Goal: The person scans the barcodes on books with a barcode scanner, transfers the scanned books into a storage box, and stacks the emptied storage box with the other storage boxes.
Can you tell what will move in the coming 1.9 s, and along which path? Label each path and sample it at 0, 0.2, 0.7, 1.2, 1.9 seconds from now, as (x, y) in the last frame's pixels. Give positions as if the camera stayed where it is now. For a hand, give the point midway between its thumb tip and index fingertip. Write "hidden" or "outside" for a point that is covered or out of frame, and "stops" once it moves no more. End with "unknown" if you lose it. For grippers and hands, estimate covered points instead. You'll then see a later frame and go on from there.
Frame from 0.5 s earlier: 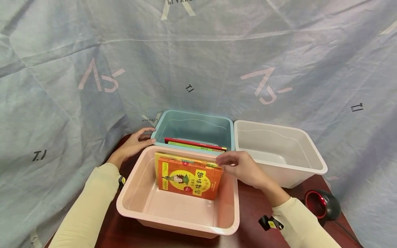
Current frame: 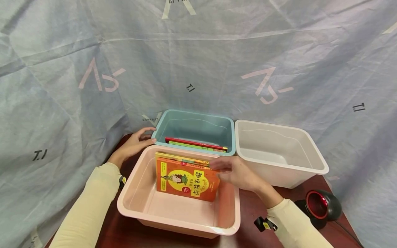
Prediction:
orange book with yellow circle: (189, 180) (188, 180) (183, 182) (180, 183) (178, 182)
right hand: (215, 170) (214, 169) (206, 170) (199, 170) (193, 172)

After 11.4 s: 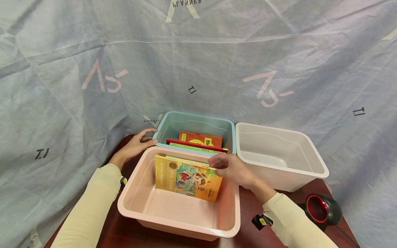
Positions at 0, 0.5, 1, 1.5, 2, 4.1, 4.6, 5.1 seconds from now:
yellow illustrated book: (189, 178) (187, 179) (184, 180) (182, 181) (186, 177) hidden hidden (310, 193)
right hand: (213, 167) (207, 168) (201, 171) (199, 171) (205, 159) unknown

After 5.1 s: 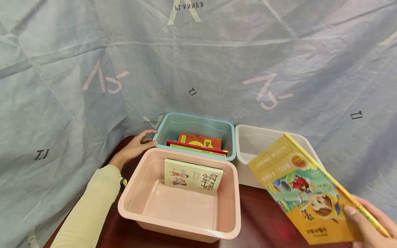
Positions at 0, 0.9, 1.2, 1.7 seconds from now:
yellow illustrated book: (310, 194) (225, 120) (218, 114) hidden
right hand: (351, 193) (252, 118) (241, 110) unknown

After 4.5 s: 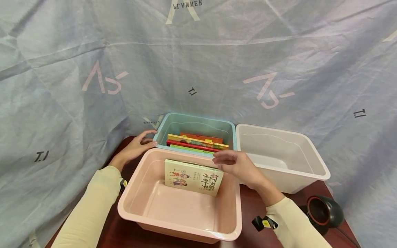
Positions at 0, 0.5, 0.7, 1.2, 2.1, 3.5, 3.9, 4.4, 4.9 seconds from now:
pale green book: (193, 177) (192, 177) (191, 178) (191, 178) (188, 180) (287, 181) (302, 213) (304, 216) (306, 219)
right hand: (218, 161) (211, 168) (209, 168) (206, 170) (198, 168) (309, 179) (327, 209) unknown

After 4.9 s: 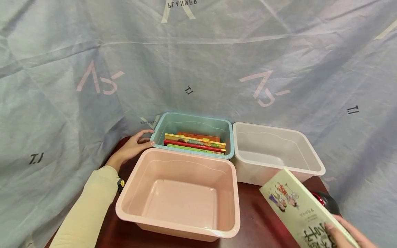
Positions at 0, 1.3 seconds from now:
pale green book: (303, 214) (223, 115)
right hand: (326, 214) (241, 111)

